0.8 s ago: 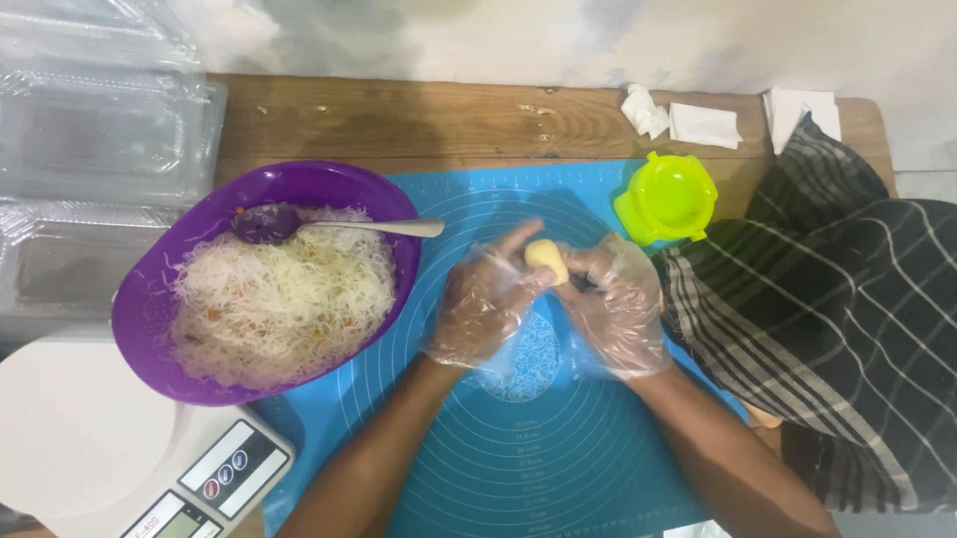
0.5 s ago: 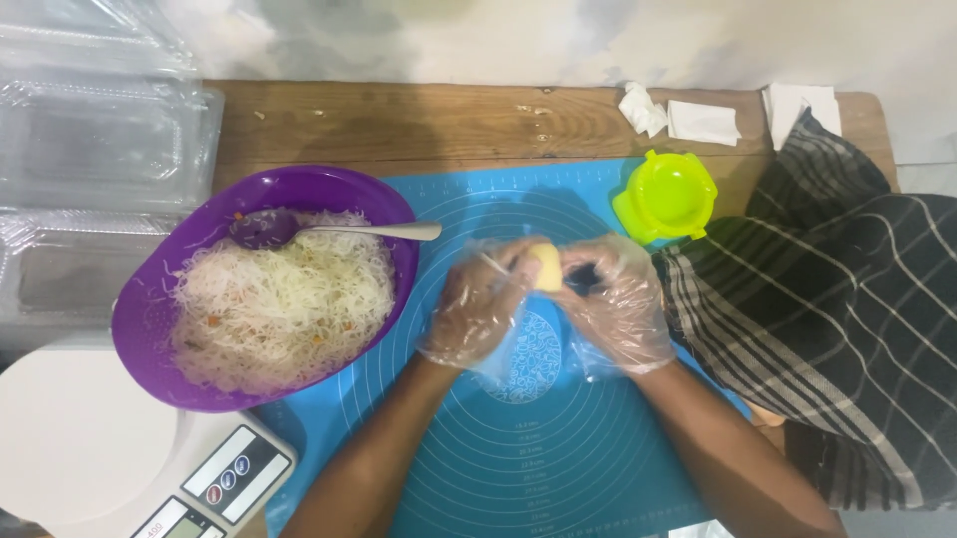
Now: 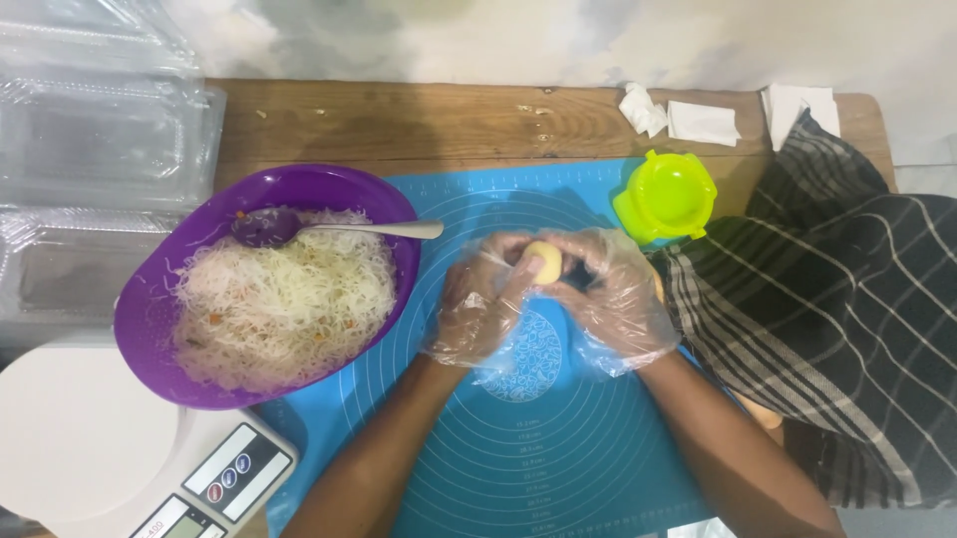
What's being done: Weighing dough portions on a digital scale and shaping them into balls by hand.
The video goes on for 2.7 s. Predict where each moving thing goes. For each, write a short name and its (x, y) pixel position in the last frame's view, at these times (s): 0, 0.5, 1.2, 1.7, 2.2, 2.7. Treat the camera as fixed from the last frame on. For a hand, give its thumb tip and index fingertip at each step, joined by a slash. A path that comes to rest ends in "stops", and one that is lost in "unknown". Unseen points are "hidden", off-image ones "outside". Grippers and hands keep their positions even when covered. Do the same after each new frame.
pale yellow dough ball: (543, 263) (560, 277) (555, 271) (526, 245) (539, 248) (532, 264)
left hand: (555, 252)/(548, 245) (562, 264)/(558, 263) (569, 281)/(564, 245) (536, 255)/(516, 215) (542, 265)/(528, 216) (544, 276)/(537, 224)
right hand: (523, 283)/(535, 237) (517, 274)/(528, 256) (559, 276)/(556, 257) (557, 249)/(553, 237) (522, 267)/(528, 235) (572, 272)/(587, 225)

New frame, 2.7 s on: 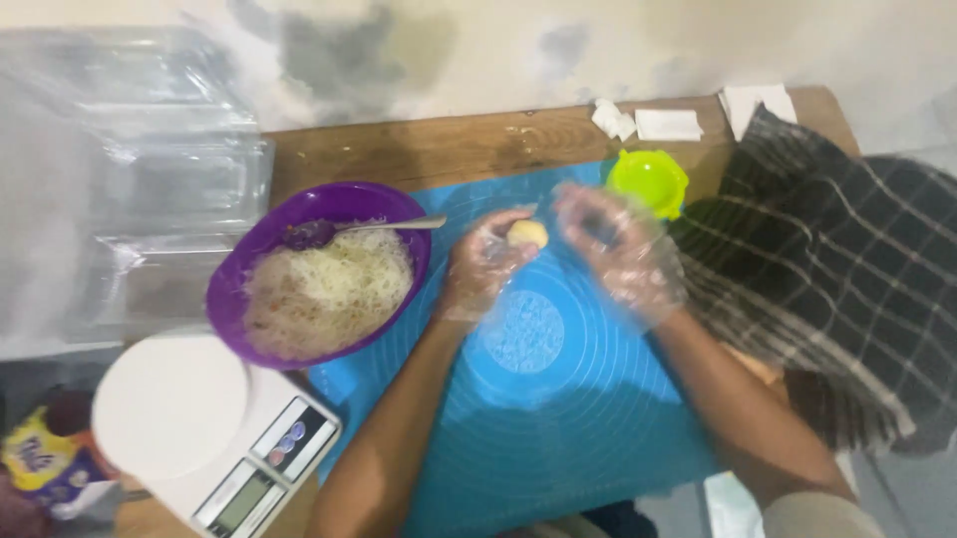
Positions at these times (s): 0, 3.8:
pale yellow dough ball: (526, 235) (529, 367)
left hand: (540, 249)/(531, 209) (520, 505)/(550, 464)
right hand: (558, 234)/(564, 194) (719, 345)/(729, 322)

